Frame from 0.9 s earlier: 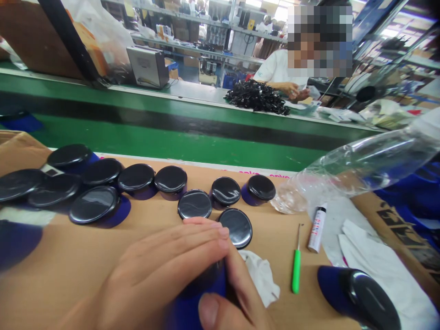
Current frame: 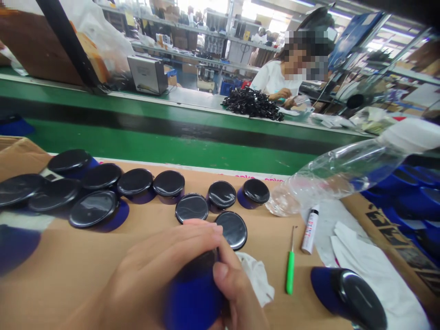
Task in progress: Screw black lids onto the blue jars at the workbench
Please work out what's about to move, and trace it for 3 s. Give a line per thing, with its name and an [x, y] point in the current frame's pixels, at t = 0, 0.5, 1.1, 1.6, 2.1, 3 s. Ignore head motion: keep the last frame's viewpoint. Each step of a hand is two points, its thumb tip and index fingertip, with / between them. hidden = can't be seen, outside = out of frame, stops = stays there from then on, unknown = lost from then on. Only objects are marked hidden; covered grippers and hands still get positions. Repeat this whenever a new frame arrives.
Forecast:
left hand: [202, 286]/[213, 236] [209, 304]/[212, 242] [201, 309]/[219, 243] [207, 306]/[218, 244] [205, 318]/[220, 244] [220, 315]/[219, 239]
right hand: [203, 264]/[186, 222] [198, 283]/[189, 223] [190, 302]/[189, 227] [206, 290]/[186, 225] [194, 302]/[187, 223] [209, 266]/[191, 216]

